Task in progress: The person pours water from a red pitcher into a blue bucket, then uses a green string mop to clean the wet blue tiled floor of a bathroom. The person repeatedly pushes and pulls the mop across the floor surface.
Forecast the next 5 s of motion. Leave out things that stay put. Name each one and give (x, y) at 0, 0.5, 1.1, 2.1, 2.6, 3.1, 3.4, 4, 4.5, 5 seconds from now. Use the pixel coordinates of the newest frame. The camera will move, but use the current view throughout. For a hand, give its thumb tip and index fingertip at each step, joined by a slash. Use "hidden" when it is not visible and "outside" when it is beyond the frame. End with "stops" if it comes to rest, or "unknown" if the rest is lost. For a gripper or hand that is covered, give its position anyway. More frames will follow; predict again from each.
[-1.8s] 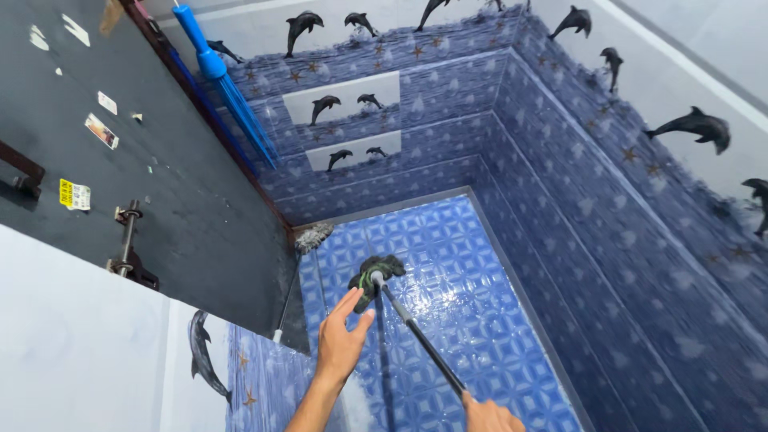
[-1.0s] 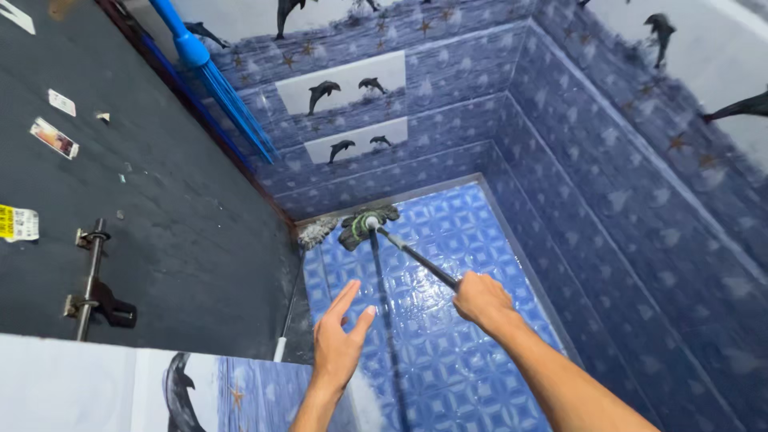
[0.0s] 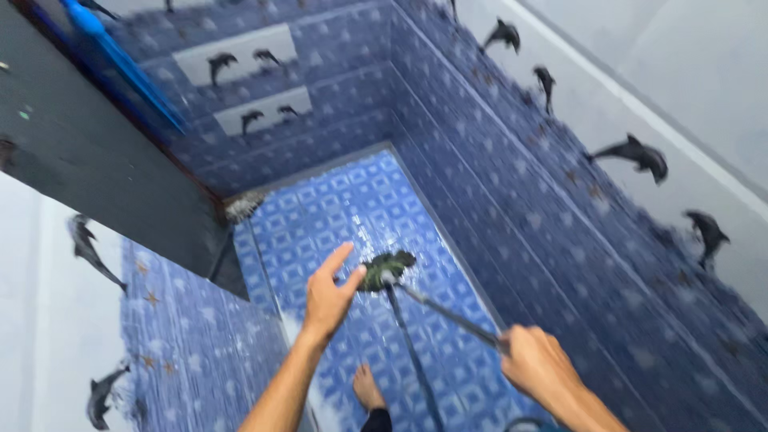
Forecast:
green string mop with dark handle: (418, 296) (377, 219) (353, 160) (422, 267) (402, 250) (390, 179) (386, 156) (400, 176) (430, 259) (420, 216)
left hand: (361, 268)/(348, 243) (339, 245)/(327, 222) (300, 204)/(288, 186) (359, 267)/(347, 240) (330, 292)/(318, 263) (333, 218)/(319, 201) (340, 186)/(326, 172) (339, 211)/(327, 194) (354, 241)/(345, 218) (360, 221)/(349, 200)
right hand: (511, 353)/(503, 338) (424, 281)/(428, 277) (400, 194)/(398, 188) (510, 333)/(508, 312) (460, 299)/(457, 291) (432, 218)/(438, 214) (424, 192)/(428, 191) (461, 217)/(453, 209) (531, 321)/(527, 301) (494, 262)/(493, 254)

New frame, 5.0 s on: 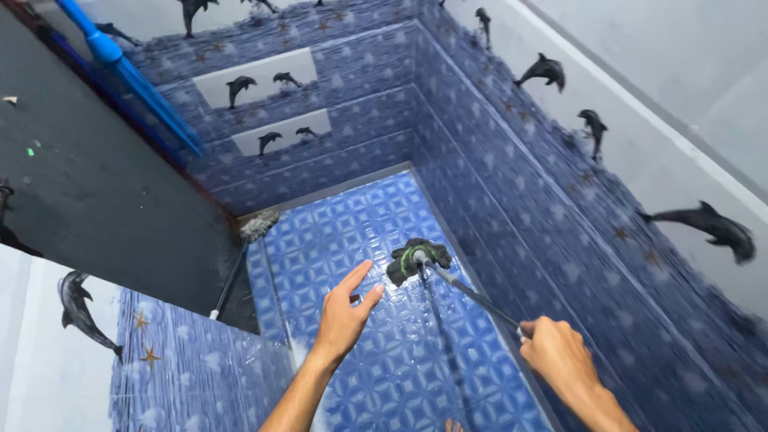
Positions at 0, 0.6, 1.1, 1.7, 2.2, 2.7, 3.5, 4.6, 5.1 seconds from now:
green string mop with dark handle: (445, 276) (421, 190) (409, 183) (416, 279) (412, 291) (413, 254) (402, 370) (352, 393) outside
left hand: (381, 289)/(370, 262) (351, 220)/(342, 205) (336, 250)/(326, 235) (333, 284)/(327, 259) (328, 311)/(321, 282) (330, 345)/(316, 317) (276, 398)/(270, 365) outside/(260, 426) outside
right hand: (527, 338)/(526, 326) (478, 215)/(477, 212) (466, 226)/(467, 219) (493, 361)/(494, 337) (483, 369)/(483, 351) (483, 311)/(485, 294) outside outside outside

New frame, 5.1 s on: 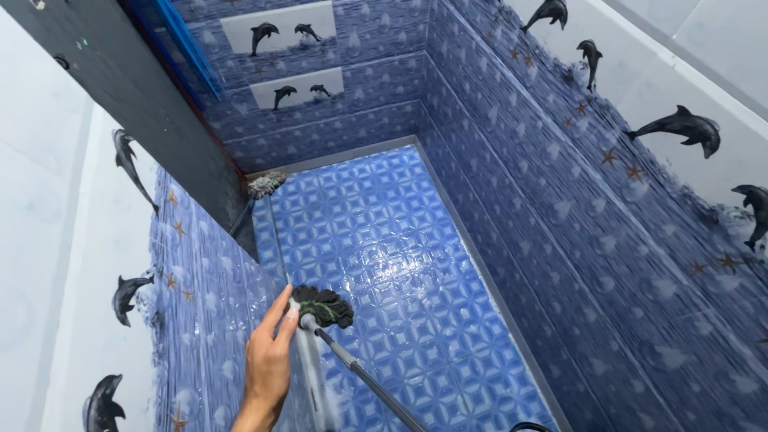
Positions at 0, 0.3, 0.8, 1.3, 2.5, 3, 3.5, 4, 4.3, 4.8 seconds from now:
green string mop with dark handle: (343, 355) (317, 313) (301, 266) (344, 285) (314, 201) (313, 192) (300, 124) (298, 116) (311, 133) (339, 194)
left hand: (293, 310)/(286, 288) (277, 314)/(274, 293) (268, 309)/(270, 292) (283, 287)/(284, 271) (267, 219)/(268, 209) (261, 167)/(262, 162) (255, 125)/(255, 124) (244, 115)/(247, 115) (262, 127)/(267, 128) (278, 137)/(284, 135)
right hand: outside/(445, 405) (385, 418)/(384, 385) (367, 331)/(360, 324) (442, 363)/(436, 341) (395, 245)/(391, 238) (372, 256)/(371, 247) (345, 155)/(349, 157) (350, 144)/(352, 145) (379, 158)/(378, 166) (401, 234)/(399, 227)

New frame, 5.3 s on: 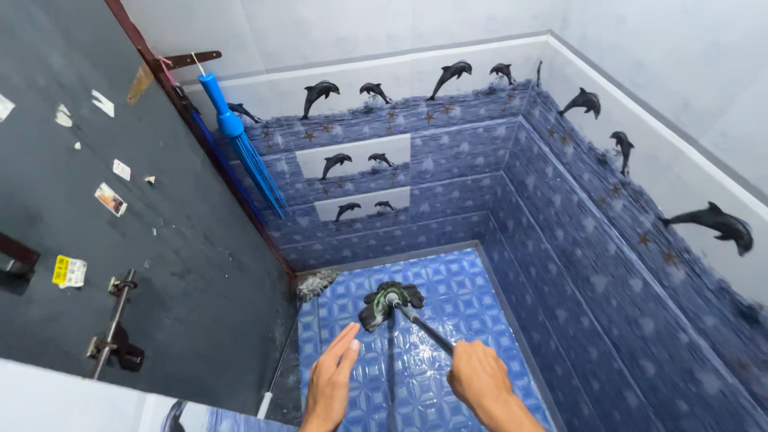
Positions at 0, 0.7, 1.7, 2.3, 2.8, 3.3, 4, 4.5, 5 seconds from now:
green string mop with dark handle: (409, 314) (408, 279) (444, 357) (452, 274) (488, 307) (543, 404) (516, 302) (509, 266) (556, 350)
left hand: (353, 343)/(355, 326) (345, 328)/(343, 311) (389, 364)/(388, 342) (391, 332)/(383, 314) (442, 349)/(428, 327) (517, 412)/(499, 379) (482, 346)/(466, 324) (480, 314)/(463, 296) (508, 373)/(491, 342)
right hand: (461, 365)/(465, 362) (471, 321)/(471, 315) outside (502, 314)/(501, 312) (584, 351)/(574, 340) outside (576, 354)/(577, 350) (561, 307)/(568, 303) (671, 431)/(662, 414)

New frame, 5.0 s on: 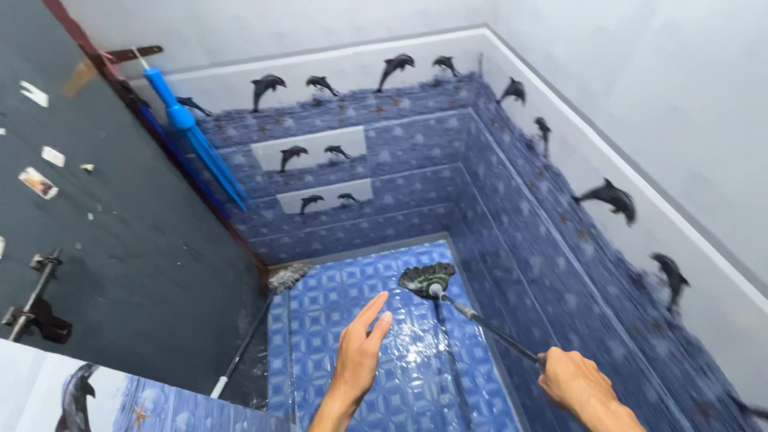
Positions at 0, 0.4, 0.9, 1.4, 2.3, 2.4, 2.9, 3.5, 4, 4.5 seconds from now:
green string mop with dark handle: (464, 311) (500, 389) (486, 318) (471, 246) (463, 330) (458, 374) (441, 391) (411, 278) (402, 281) (384, 385)
left hand: (387, 315)/(384, 295) (400, 366)/(397, 339) (409, 333)/(404, 311) (399, 273)/(393, 259) (366, 373)/(364, 344) (362, 404)/(361, 369) (357, 419)/(356, 385) (340, 342)/(336, 322) (303, 351)/(301, 330) (279, 416)/(284, 382)
right hand: (549, 375)/(548, 363) outside (549, 390)/(547, 375) (516, 276)/(524, 273) (550, 409)/(538, 394) outside outside (467, 309)/(471, 306) (455, 337)/(455, 323) outside

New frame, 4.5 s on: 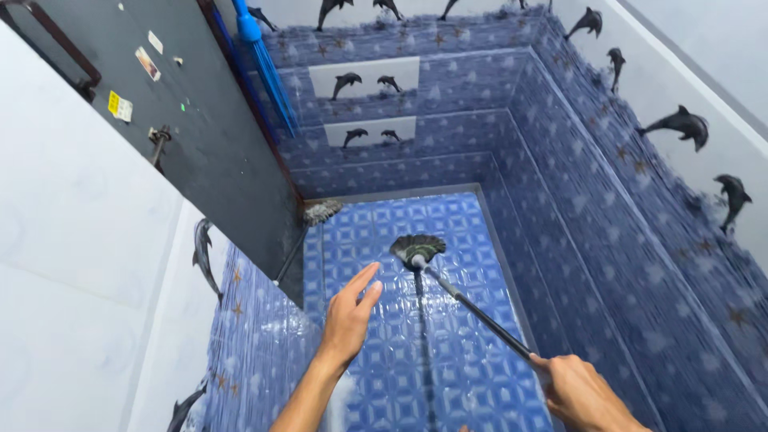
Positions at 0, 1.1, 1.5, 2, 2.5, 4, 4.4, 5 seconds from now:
green string mop with dark handle: (448, 287) (408, 227) (403, 192) (402, 213) (381, 292) (348, 234) (370, 327) (343, 350)
left hand: (377, 286)/(374, 266) (342, 251)/(340, 237) (335, 223)/(331, 211) (330, 235)/(328, 222) (327, 269)/(328, 252) (319, 271)/(318, 259) (336, 310)/(335, 291) (299, 354)/(300, 331)
right hand: (554, 392)/(534, 353) (465, 269)/(467, 262) (450, 220)/(453, 215) (455, 271)/(460, 265) (477, 370)/(464, 351) (420, 303)/(410, 293) (455, 392)/(444, 378) (419, 423)/(414, 413)

